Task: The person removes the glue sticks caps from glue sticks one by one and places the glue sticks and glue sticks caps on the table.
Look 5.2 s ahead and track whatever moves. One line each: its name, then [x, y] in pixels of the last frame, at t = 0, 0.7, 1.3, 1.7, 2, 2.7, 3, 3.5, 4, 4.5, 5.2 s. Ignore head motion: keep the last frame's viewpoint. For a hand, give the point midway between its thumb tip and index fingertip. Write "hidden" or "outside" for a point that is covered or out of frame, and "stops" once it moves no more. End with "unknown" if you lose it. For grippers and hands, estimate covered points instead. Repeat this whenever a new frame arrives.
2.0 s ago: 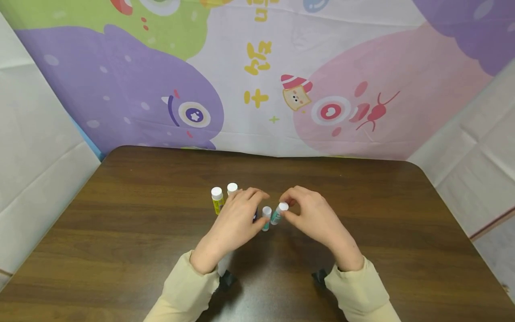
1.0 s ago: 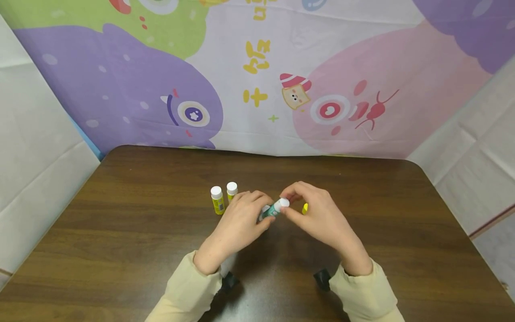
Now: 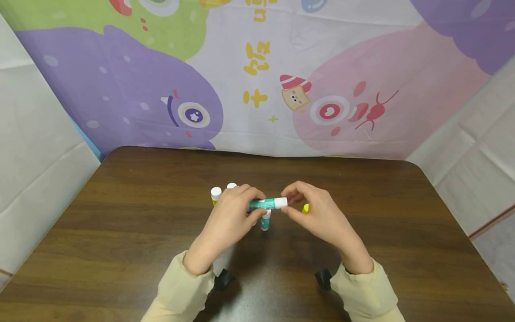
teal glue stick: [265, 204] [264, 203] [265, 202] [264, 201] [263, 201] [263, 200] [262, 198] [259, 193] [254, 192] [251, 192] [240, 187]
white glue stick cap: [281, 202] [281, 201] [282, 201] [282, 200] [282, 199] [284, 198] [285, 197] [287, 197] [289, 198] [290, 199] [295, 201]
left hand: [262, 204] [262, 204] [262, 203] [262, 202] [262, 202] [261, 200] [260, 198] [256, 194] [253, 193] [248, 193] [239, 188]
right hand: [279, 202] [276, 204] [277, 203] [277, 203] [277, 202] [278, 200] [279, 199] [281, 198] [282, 200] [283, 202] [289, 201]

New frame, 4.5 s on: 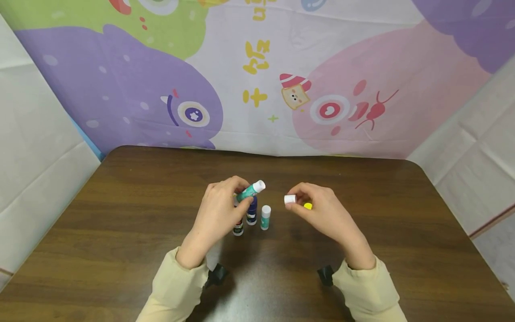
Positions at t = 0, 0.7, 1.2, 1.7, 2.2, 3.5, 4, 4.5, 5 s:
teal glue stick: [250, 191] [240, 187] [221, 188] [212, 185] [207, 187] [207, 202] [207, 204] stops
white glue stick cap: [290, 199] [295, 200] [301, 198] [308, 196] [313, 196] [325, 200] [335, 210] [335, 218] [334, 220]
left hand: [248, 192] [239, 187] [221, 186] [211, 186] [206, 187] [203, 197] [202, 200] stops
right hand: [283, 201] [289, 201] [294, 199] [299, 196] [304, 194] [318, 198] [327, 209] [330, 217] [329, 219]

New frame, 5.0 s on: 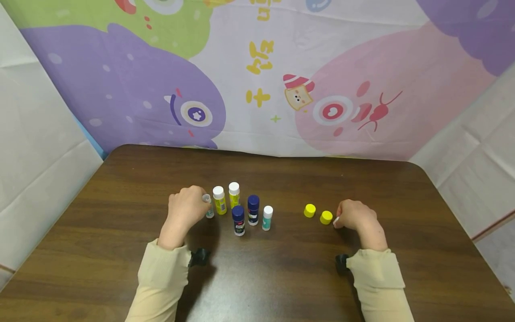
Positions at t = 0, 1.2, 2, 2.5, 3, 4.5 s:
teal glue stick: [266, 223] [266, 223] [266, 223] [266, 223] [268, 223] [260, 205]
white glue stick cap: [268, 211] [268, 211] [268, 211] [268, 211] [270, 213] [274, 202]
left hand: [203, 203] [203, 204] [209, 190] [224, 191] [238, 197] [261, 205]
right hand: [331, 221] [321, 200] [269, 207] [264, 209] [265, 211] [272, 201]

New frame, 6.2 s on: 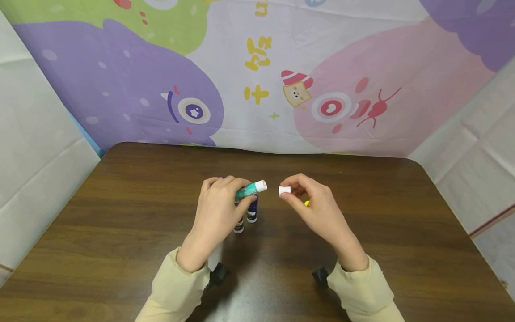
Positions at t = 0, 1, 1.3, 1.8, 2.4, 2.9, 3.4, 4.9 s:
teal glue stick: [250, 190] [207, 172] [199, 171] [195, 176] [197, 183] [198, 184] [199, 186] [197, 190]
white glue stick cap: [284, 191] [302, 181] [308, 179] [315, 178] [301, 189] [299, 195] [299, 198] [299, 205]
left hand: [251, 191] [208, 172] [199, 173] [195, 177] [196, 181] [198, 182] stops
right hand: [278, 189] [295, 181] [301, 178] [306, 177] [294, 187] [293, 192] [293, 195] [292, 202]

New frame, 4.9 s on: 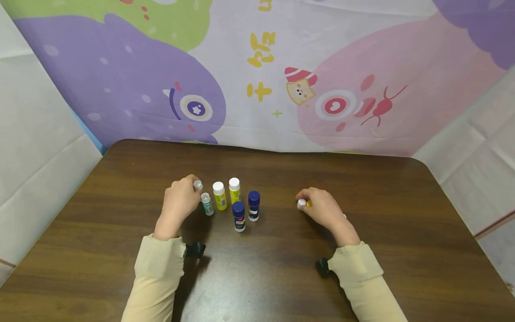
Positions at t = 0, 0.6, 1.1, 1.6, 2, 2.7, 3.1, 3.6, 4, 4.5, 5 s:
dark blue glue stick: [253, 211] [253, 211] [253, 211] [253, 211] [253, 211] [262, 219] [264, 210] [261, 198] stops
dark blue glue stick cap: [254, 197] [254, 197] [254, 197] [254, 197] [258, 201] [265, 208] [274, 201] [279, 192] stops
left hand: [198, 184] [198, 185] [197, 185] [197, 172] [211, 172] [235, 182] [251, 191] [267, 197] [266, 194] stops
right hand: [294, 201] [289, 192] [268, 195] [256, 203] [251, 206] [260, 205] [267, 201] [274, 192] stops

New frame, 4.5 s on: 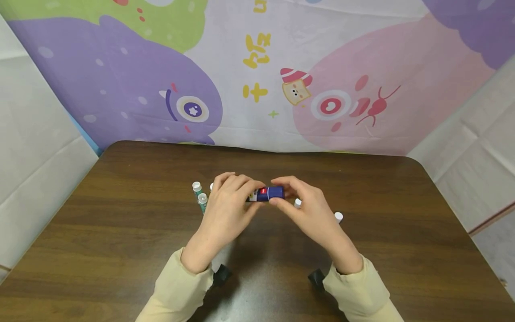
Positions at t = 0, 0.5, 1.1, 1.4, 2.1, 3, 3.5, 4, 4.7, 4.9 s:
dark blue glue stick: [257, 195] [257, 195] [258, 194] [258, 192] [250, 185] [219, 171] [205, 167] [193, 167] [186, 181] [184, 183]
dark blue glue stick cap: [276, 192] [277, 192] [279, 192] [281, 191] [293, 184] [313, 176] [317, 177] [317, 180] [303, 203] [301, 208]
left hand: [261, 194] [261, 193] [261, 192] [259, 191] [250, 183] [223, 170] [210, 166] [195, 166] [187, 176] [186, 179]
right hand: [268, 192] [268, 192] [269, 193] [272, 192] [284, 184] [303, 175] [309, 174] [308, 179] [296, 200] [293, 207]

